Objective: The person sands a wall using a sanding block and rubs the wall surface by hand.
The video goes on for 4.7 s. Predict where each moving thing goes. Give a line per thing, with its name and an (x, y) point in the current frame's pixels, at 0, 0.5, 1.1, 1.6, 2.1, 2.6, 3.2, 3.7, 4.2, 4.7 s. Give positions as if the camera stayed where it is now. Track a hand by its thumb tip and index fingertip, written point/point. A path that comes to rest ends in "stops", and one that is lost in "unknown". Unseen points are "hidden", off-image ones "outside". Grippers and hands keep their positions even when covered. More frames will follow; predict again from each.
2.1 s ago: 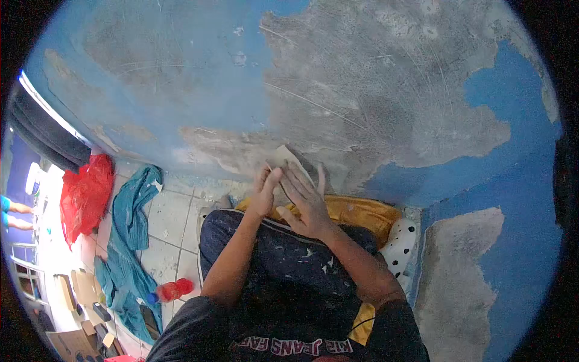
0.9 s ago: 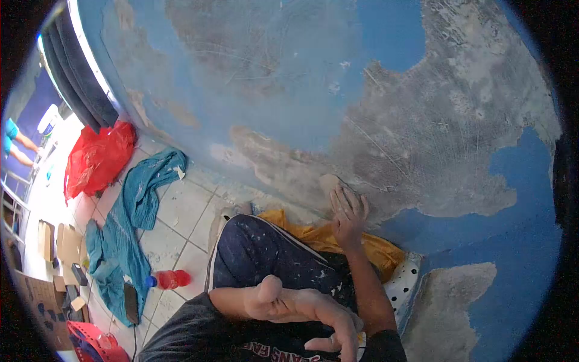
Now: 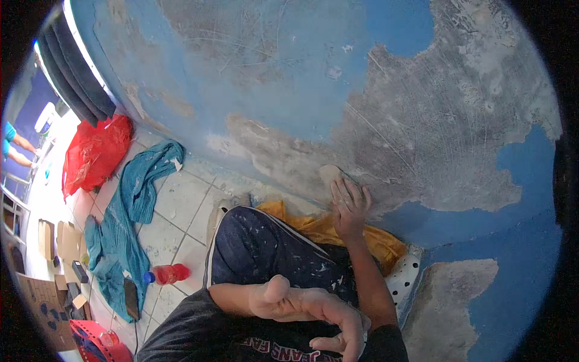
beige sandpaper pad: (332, 176) (332, 177) (332, 176) (332, 176) (334, 179) (342, 176) (382, 187) (399, 164) (463, 130) (481, 151)
left hand: (247, 267)/(337, 356) (250, 276)/(343, 356) (249, 273)/(348, 359) (253, 276)/(340, 355) (254, 169)/(295, 167) (310, 165)/(271, 146) (310, 169)/(272, 151) stops
right hand: (334, 201)/(334, 184) (335, 201)/(334, 184) (336, 201)/(333, 185) (336, 202)/(333, 185) (338, 203)/(336, 185) (341, 203)/(344, 184) (349, 201)/(377, 183) (359, 191)/(396, 164) (387, 143)/(444, 120) (409, 145)/(464, 136)

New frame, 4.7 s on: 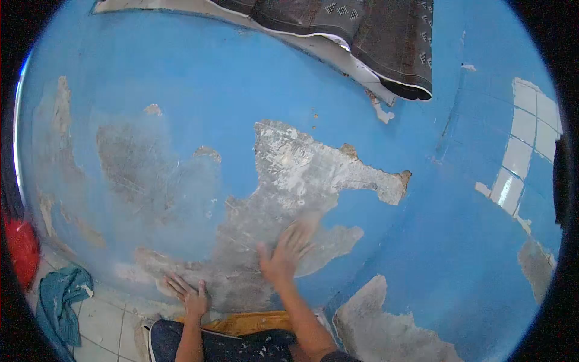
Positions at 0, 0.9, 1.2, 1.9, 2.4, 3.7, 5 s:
beige sandpaper pad: (306, 226) (278, 276) (286, 271) (278, 268) (270, 277) (278, 276) hidden
left hand: (201, 282)/(172, 273) (221, 296)/(179, 280) (220, 294)/(179, 279) (217, 289)/(180, 277) (216, 287)/(182, 276) outside/(230, 360) unknown
right hand: (260, 243)/(293, 224) (243, 295)/(271, 275) (255, 288)/(277, 268) (243, 287)/(263, 268) (245, 288)/(265, 273) (247, 291)/(268, 275) unknown

